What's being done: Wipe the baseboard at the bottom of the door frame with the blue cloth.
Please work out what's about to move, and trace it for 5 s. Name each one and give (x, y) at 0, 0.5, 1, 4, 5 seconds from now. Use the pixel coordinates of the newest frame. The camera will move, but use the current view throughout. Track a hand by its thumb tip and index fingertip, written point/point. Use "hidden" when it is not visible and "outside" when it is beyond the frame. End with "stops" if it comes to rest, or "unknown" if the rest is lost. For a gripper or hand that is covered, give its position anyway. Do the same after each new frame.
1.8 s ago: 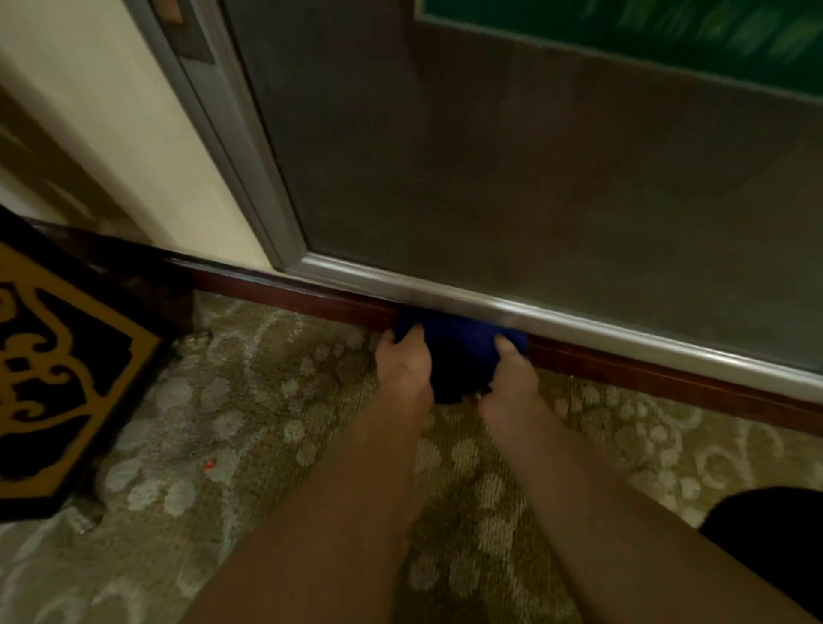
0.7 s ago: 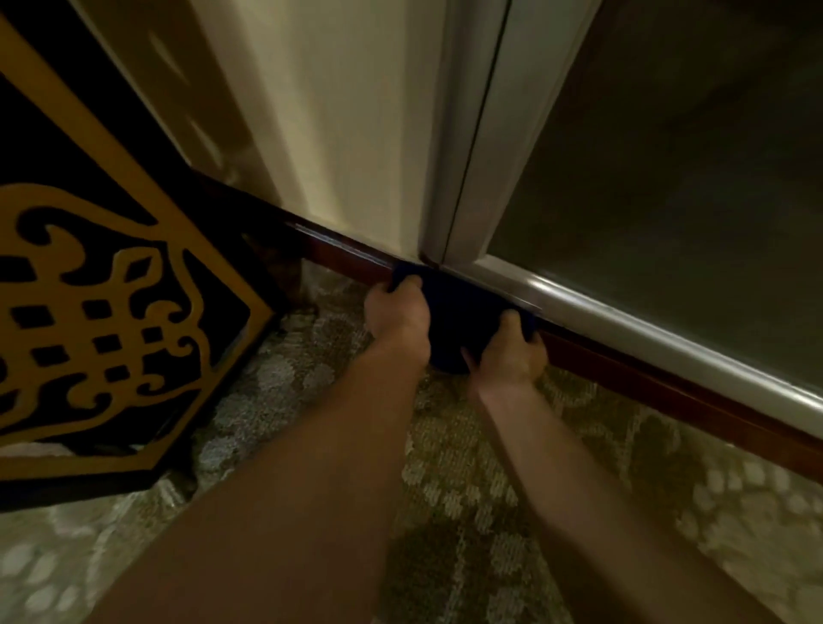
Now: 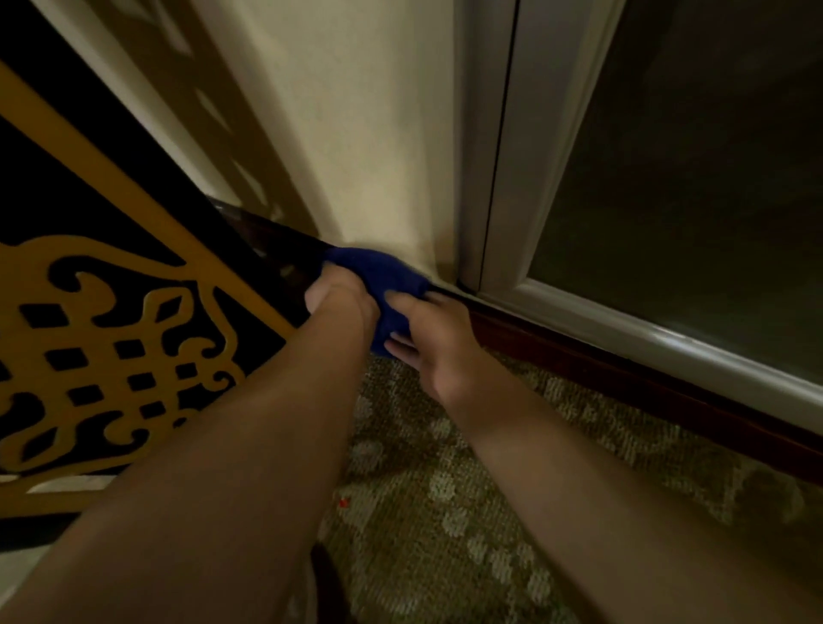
blue cloth: (385, 286) (430, 321) (417, 306) outside (642, 405)
left hand: (332, 264)/(344, 276) (379, 282)/(370, 273) (355, 270)/(336, 271) outside (578, 354)/(568, 346)
right hand: (385, 298)/(391, 292) (455, 344)/(458, 331) (439, 320)/(444, 312) outside (734, 414)/(745, 413)

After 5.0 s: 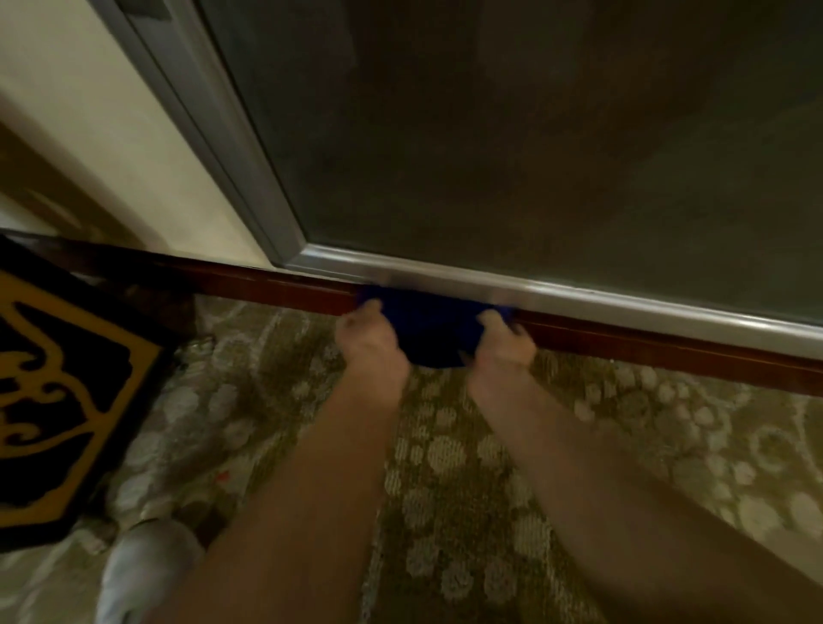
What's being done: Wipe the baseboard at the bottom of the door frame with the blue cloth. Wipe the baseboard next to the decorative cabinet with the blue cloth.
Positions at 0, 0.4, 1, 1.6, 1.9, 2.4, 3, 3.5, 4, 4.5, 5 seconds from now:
blue cloth: (433, 325) (302, 306) (445, 325) (409, 444) outside hidden hidden hidden hidden outside outside
left hand: (385, 300)/(384, 298) (261, 278)/(257, 285) (397, 306)/(375, 302) (321, 432)/(308, 421) outside unknown
right hand: (479, 313)/(491, 312) (345, 294)/(352, 299) (474, 318)/(485, 317) (493, 428)/(495, 412) outside unknown

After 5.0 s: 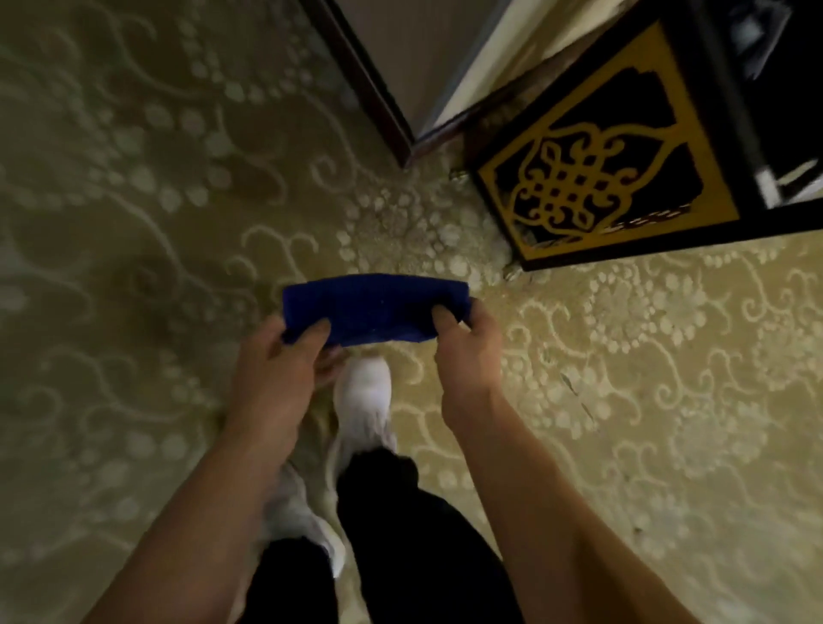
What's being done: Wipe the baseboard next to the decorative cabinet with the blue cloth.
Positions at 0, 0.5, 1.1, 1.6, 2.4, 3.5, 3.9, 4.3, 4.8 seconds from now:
blue cloth: (375, 308) (391, 171) (428, 164) (433, 144) (431, 151) (407, 157) (406, 161) (389, 173) (377, 190)
left hand: (325, 321)/(329, 306) (360, 146)/(356, 140) (423, 162)/(423, 158) (438, 154)/(433, 149) (418, 144)/(414, 134) (397, 125)/(392, 118) (391, 131)/(391, 123) (371, 147)/(373, 140) (353, 179)/(354, 175)
right hand: (441, 305)/(435, 295) (433, 193)/(434, 186) (468, 134)/(467, 149) (479, 112)/(477, 122) (470, 110)/(472, 120) (453, 126)/(459, 131) (453, 128)/(462, 132) (428, 141)/(423, 151) (394, 162)/(392, 164)

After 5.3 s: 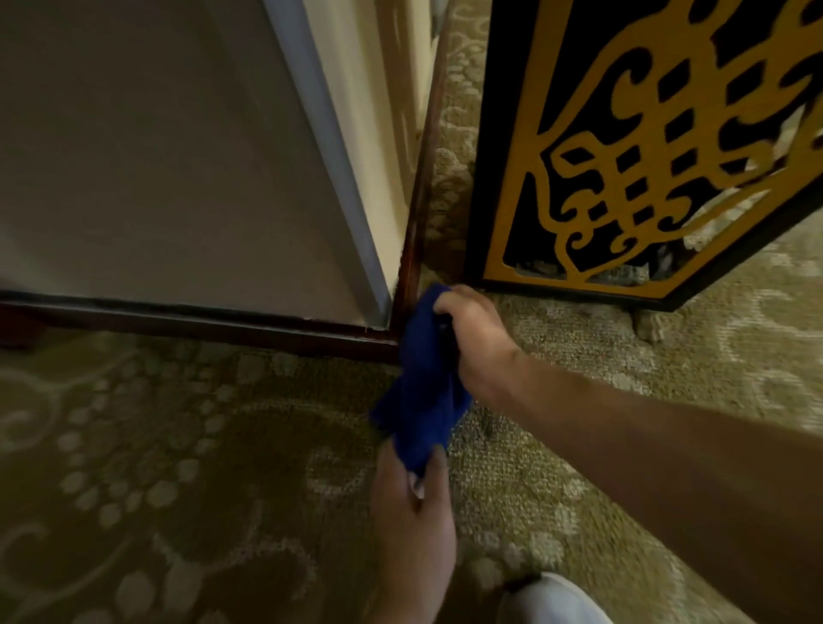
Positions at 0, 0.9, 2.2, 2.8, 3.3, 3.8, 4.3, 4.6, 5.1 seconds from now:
blue cloth: (423, 380) (397, 432) (311, 383) (315, 376) (346, 372) (331, 371) (320, 372) stops
left hand: (435, 430)/(417, 403) (377, 461)/(381, 432) (270, 399)/(276, 368) (271, 382)/(275, 358) (299, 371)/(296, 351) (287, 351)/(288, 341) (276, 354)/(277, 346) (285, 352)/(284, 343) (279, 349)/(279, 341)
right hand: (426, 307)/(425, 299) (422, 396)/(427, 397) (351, 398)/(353, 393) (364, 376)/(362, 357) (400, 369)/(404, 351) (391, 345)/(377, 348) (370, 345)/(357, 353) (379, 347)/(368, 355) (373, 344)/(363, 349)

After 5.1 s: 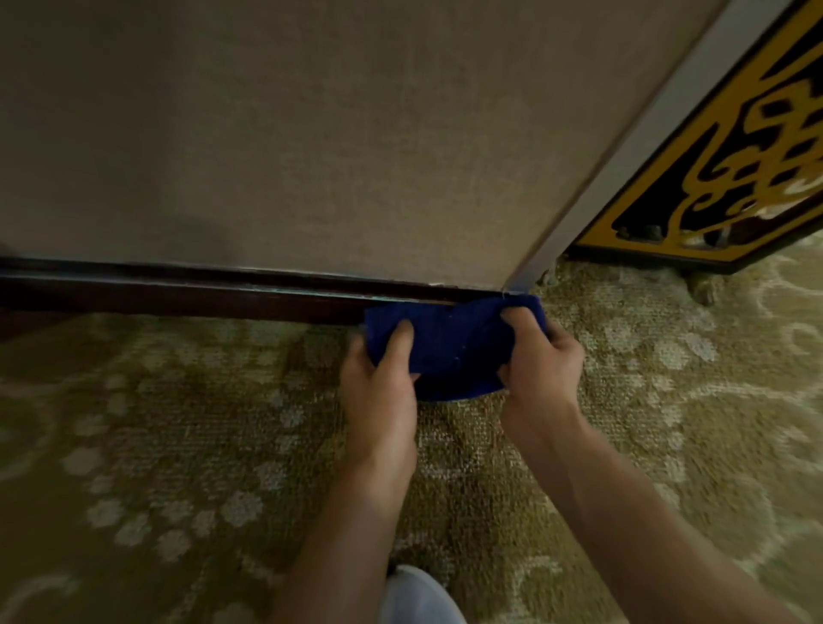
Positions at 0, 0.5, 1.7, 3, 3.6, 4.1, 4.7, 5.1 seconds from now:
blue cloth: (457, 347) (490, 341) (545, 347) (365, 330) (387, 337) (341, 334) (364, 350) (272, 336)
left hand: (398, 320)/(396, 310) (438, 300)/(430, 299) (496, 308)/(487, 306) (299, 298)/(293, 294) (320, 298)/(321, 299) (271, 296)/(274, 299) (293, 347)/(289, 332) (215, 327)/(201, 306)
right hand: (508, 310)/(506, 314) (540, 311)/(545, 316) (596, 336)/(595, 336) (416, 308)/(423, 313) (444, 315)/(450, 316) (398, 311)/(403, 313) (428, 334)/(423, 325) (336, 337)/(340, 323)

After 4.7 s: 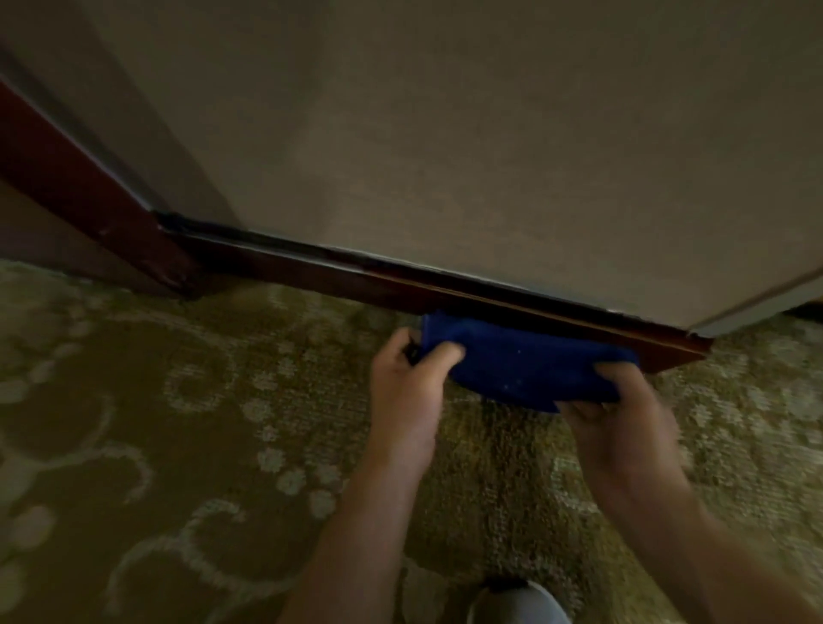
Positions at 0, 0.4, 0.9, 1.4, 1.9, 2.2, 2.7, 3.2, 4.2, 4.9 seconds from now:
blue cloth: (527, 364) (434, 333) (381, 316) (410, 323) (328, 337) (318, 325) (317, 321) (418, 312) (442, 314) (417, 308)
left hand: (458, 348)/(460, 333) (385, 315)/(377, 295) (335, 301)/(321, 286) (350, 306)/(339, 298) (271, 352)/(263, 329) (236, 293)/(237, 286) (260, 251)/(254, 253) (347, 260)/(343, 263) (381, 266)/(369, 267) (356, 268)/(351, 268)
right hand: (594, 359)/(592, 350) (498, 345)/(495, 331) (439, 321)/(443, 312) (462, 324)/(459, 321) (394, 343)/(391, 322) (368, 326)/(397, 313) (359, 329)/(376, 333) (471, 303)/(473, 308) (489, 310)/(491, 312) (455, 310)/(460, 302)

